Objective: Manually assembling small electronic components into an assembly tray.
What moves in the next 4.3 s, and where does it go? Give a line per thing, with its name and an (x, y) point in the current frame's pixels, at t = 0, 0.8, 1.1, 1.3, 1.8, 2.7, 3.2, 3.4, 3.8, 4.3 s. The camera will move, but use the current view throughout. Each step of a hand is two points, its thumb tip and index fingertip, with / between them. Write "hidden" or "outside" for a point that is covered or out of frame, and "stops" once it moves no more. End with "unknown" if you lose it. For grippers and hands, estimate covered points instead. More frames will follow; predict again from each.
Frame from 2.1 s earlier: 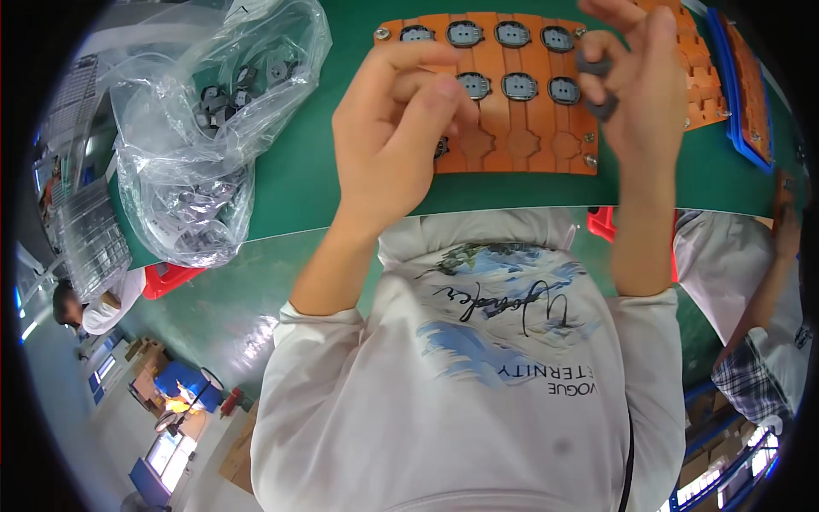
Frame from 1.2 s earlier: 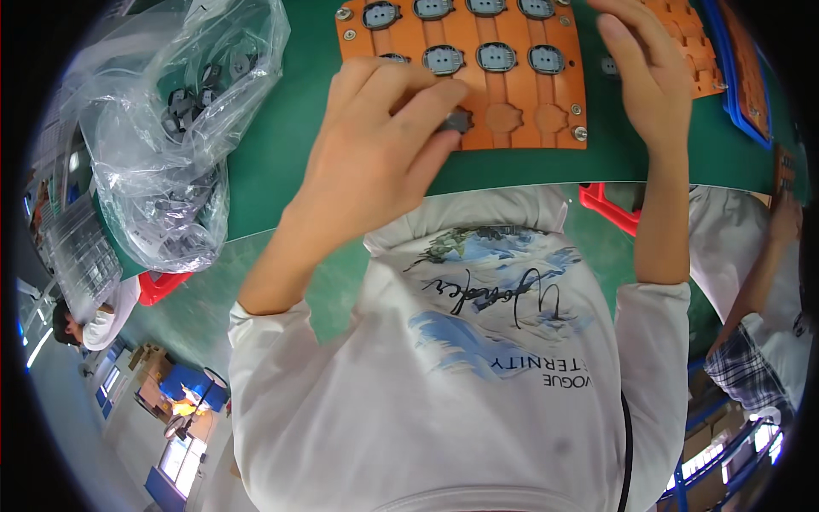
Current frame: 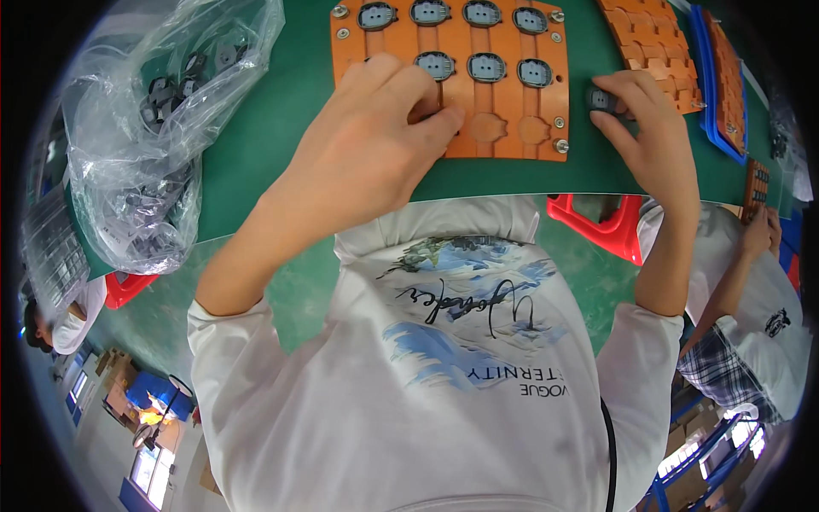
grey watch-case component: (603, 99) (499, 132) (491, 125) hidden hidden hidden hidden (492, 128) stops
grey watch-case component: hidden hidden hidden hidden hidden (480, 107) (520, 145) (566, 121) (601, 101) (596, 100)
left hand: (429, 146)/(453, 116) (198, 83)/(192, 60) (181, 71)/(181, 58) (191, 70)/(194, 59) (191, 70)/(188, 53) (501, 135)/(471, 85) (540, 173)/(513, 111) (362, 92)/(346, 65) (489, 211)/(512, 132) (452, 201)/(463, 109)
right hand: (601, 119)/(596, 85) (514, 147)/(506, 118) (505, 143)/(499, 118) (500, 143)/(497, 119) (504, 147)/(502, 132) (518, 136)/(519, 111) (528, 160)/(531, 112) (579, 127)/(580, 106) (597, 103)/(593, 79) (593, 120)/(598, 84)

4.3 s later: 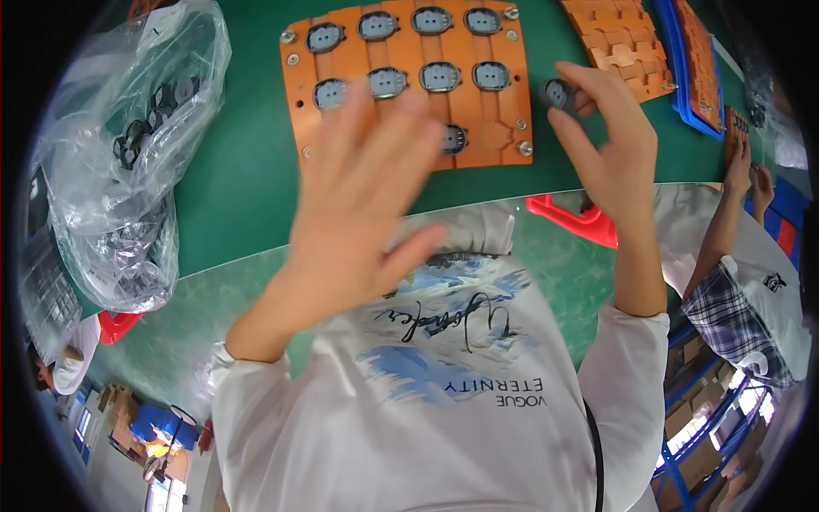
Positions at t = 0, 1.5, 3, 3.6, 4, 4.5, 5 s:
orange assembly tray: (409, 84) (407, 94) hidden outside stops
orange assembly tray: (622, 42) (622, 42) (622, 42) (463, 52) (452, 65) stops
clear plastic bag of components: (128, 154) (128, 154) (128, 154) (128, 154) (128, 154) (132, 178) (133, 155)
grey watch-case component: (557, 95) (502, 138) outside stops
left hand: (415, 218)/(414, 125) (339, 162)/(310, 123) unknown
right hand: (555, 116)/(556, 78) (512, 156)/(515, 111) unknown

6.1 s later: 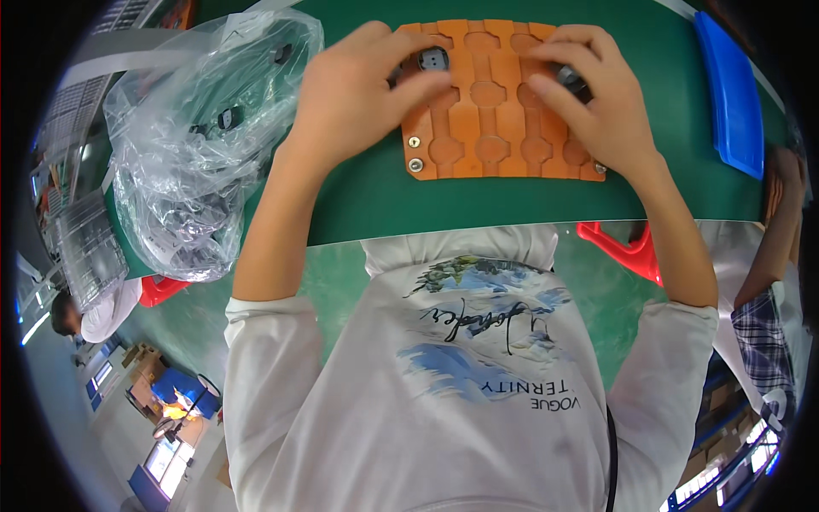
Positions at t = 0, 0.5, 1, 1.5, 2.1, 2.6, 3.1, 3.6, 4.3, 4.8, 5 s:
grey watch-case component: (433, 59) (423, 41) (434, 44) (438, 42) (436, 42) (441, 44) hidden hidden hidden hidden hidden
grey watch-case component: hidden (573, 102) (554, 59) (538, 68) (541, 70) (489, 43) hidden hidden (470, 51) hidden hidden
grey watch-case component: (571, 79) (605, 111) (599, 70) (576, 75) (575, 60) (527, 35) (591, 8) (559, 25) (505, 62) (533, 78) (517, 70)
left hand: (436, 72)/(435, 42) (431, 70)/(432, 39) (442, 52)/(424, 31) (431, 54)/(430, 27) (432, 54)/(427, 37) (428, 54)/(418, 37) (498, 65)/(479, 57) (495, 70)/(488, 47) (461, 58)/(448, 40) (555, 61)/(519, 33) (525, 75)/(477, 68)
right hand: (547, 75)/(541, 51) (582, 117)/(577, 88) (564, 71)/(572, 49) (548, 80)/(551, 50) (547, 61)/(549, 49) (500, 33)/(514, 25) (585, 16)/outside (550, 101)/(526, 73) (518, 74)/(515, 45) (558, 52)/(563, 38) (594, 9)/outside

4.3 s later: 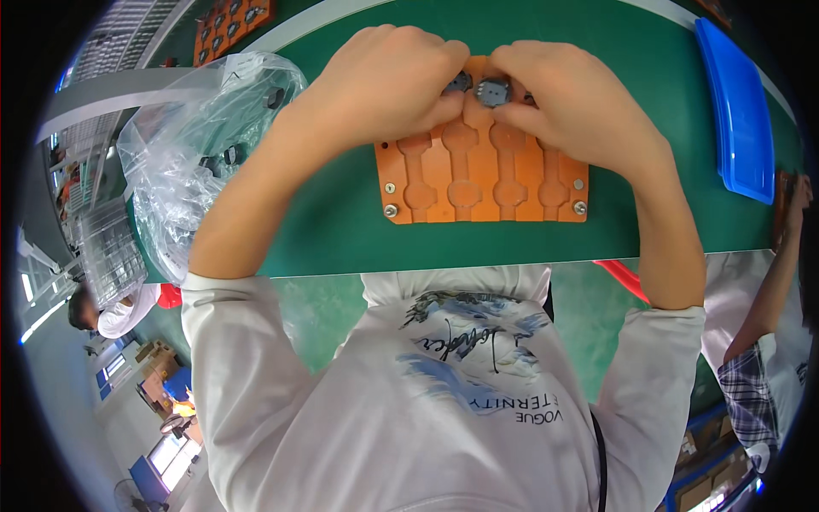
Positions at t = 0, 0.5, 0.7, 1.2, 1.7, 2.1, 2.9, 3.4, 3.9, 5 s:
grey watch-case component: (493, 91) (515, 110) (507, 99) (499, 73) hidden hidden (503, 69) stops
grey watch-case component: hidden (587, 62) hidden hidden hidden (605, 68) (550, 77) (550, 77) (543, 70) (543, 70)
grey watch-case component: hidden hidden hidden hidden hidden hidden hidden (409, 150) (432, 136) (418, 141)
grey watch-case component: hidden hidden hidden hidden hidden hidden hidden hidden (621, 106) (528, 125)
left hand: (449, 89)/(437, 72) (535, 90)/(498, 62) (514, 104)/(465, 99) (490, 81)/(479, 57) (488, 84)/(484, 75) (480, 90)/(484, 82) (461, 152)/(432, 133) (404, 165)/(405, 137) (417, 148)/(423, 127) (422, 150)/(410, 138)
right hand: (506, 103)/(502, 73) (546, 77)/(553, 61) (581, 26)/(558, 10) (574, 5)/outside (601, 90)/(581, 44) (611, 81)/(598, 43) (574, 89)/(554, 55) (576, 82)/(561, 46) (626, 125)/(628, 102) (540, 141)/(516, 99)

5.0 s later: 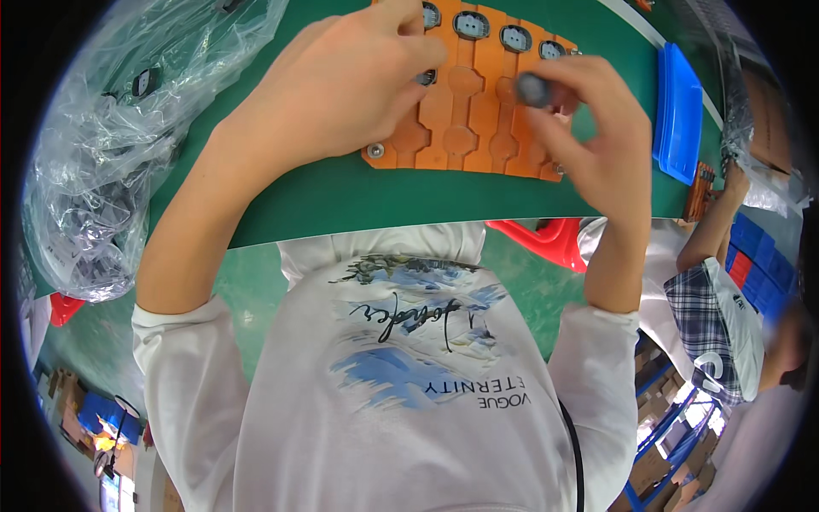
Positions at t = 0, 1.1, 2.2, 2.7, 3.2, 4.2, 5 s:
grey watch-case component: (425, 77) (448, 64) stops
grey watch-case component: (534, 90) (465, 77) (488, 73) stops
grey watch-case component: hidden (457, 138) (577, 85) (571, 102) (574, 101) (565, 98) (565, 98)
grey watch-case component: hidden hidden (150, 48) (531, 79) (519, 82) (521, 86) (529, 85)
left hand: (429, 87)/(416, 72) (387, 133)/(424, 116) (160, 57)/(156, 32) (533, 92)/(531, 59) (491, 80)/(516, 65) (497, 85)/(521, 70) (474, 64)/(473, 40)
right hand: (542, 106)/(538, 64) (480, 93)/(466, 55) (555, 106)/(561, 73) (556, 110)/(555, 81) (548, 107)/(550, 79) (558, 90)/(551, 68) (571, 97)/(564, 81)

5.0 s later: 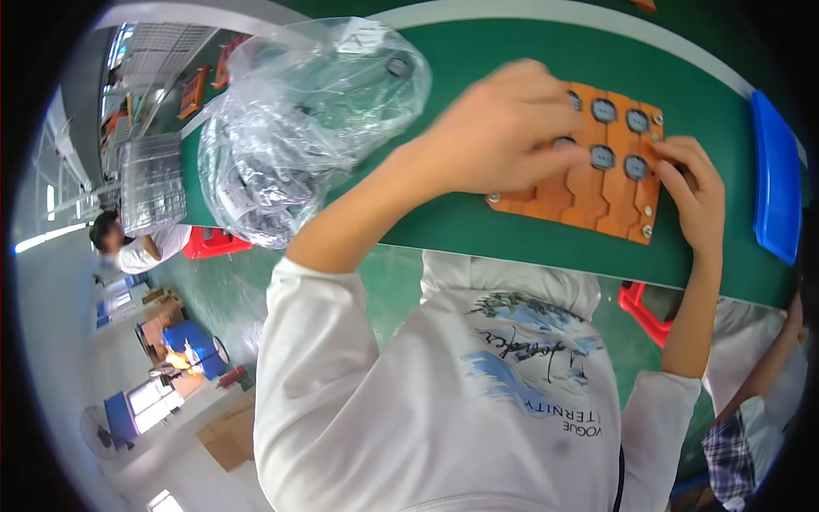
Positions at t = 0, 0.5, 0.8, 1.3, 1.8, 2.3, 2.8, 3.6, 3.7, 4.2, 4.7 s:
clear plastic bag of components: (301, 125) (294, 137) (289, 144) (294, 145) (286, 150) (328, 134) stops
grey watch-case component: hidden hidden hidden hidden (397, 132) (538, 189) (540, 187) (527, 186) (526, 181) (532, 191) (531, 188)
grey watch-case component: hidden hidden hidden hidden (376, 61) (679, 181) (689, 201) (584, 205) (573, 206) (579, 199) (572, 199)
left hand: (561, 141)/(559, 120) (315, 159)/(303, 148) (325, 123)/(306, 102) (319, 114)/(315, 107) (390, 151)/(381, 125) (531, 207)/(532, 197) (538, 199)/(536, 175) (520, 197)/(530, 172) (519, 193)/(531, 169) (518, 200)/(541, 181) (308, 87)/(306, 79)
right hand: (664, 169)/(657, 153) (380, 106)/(379, 102) (396, 112)/(383, 101) (428, 56)/(402, 57) (376, 80)/(370, 64) (675, 187)/(681, 162) (681, 214)/(689, 173) (595, 218)/(587, 188) (582, 217)/(573, 191) (583, 222)/(577, 184) (586, 214)/(577, 184)

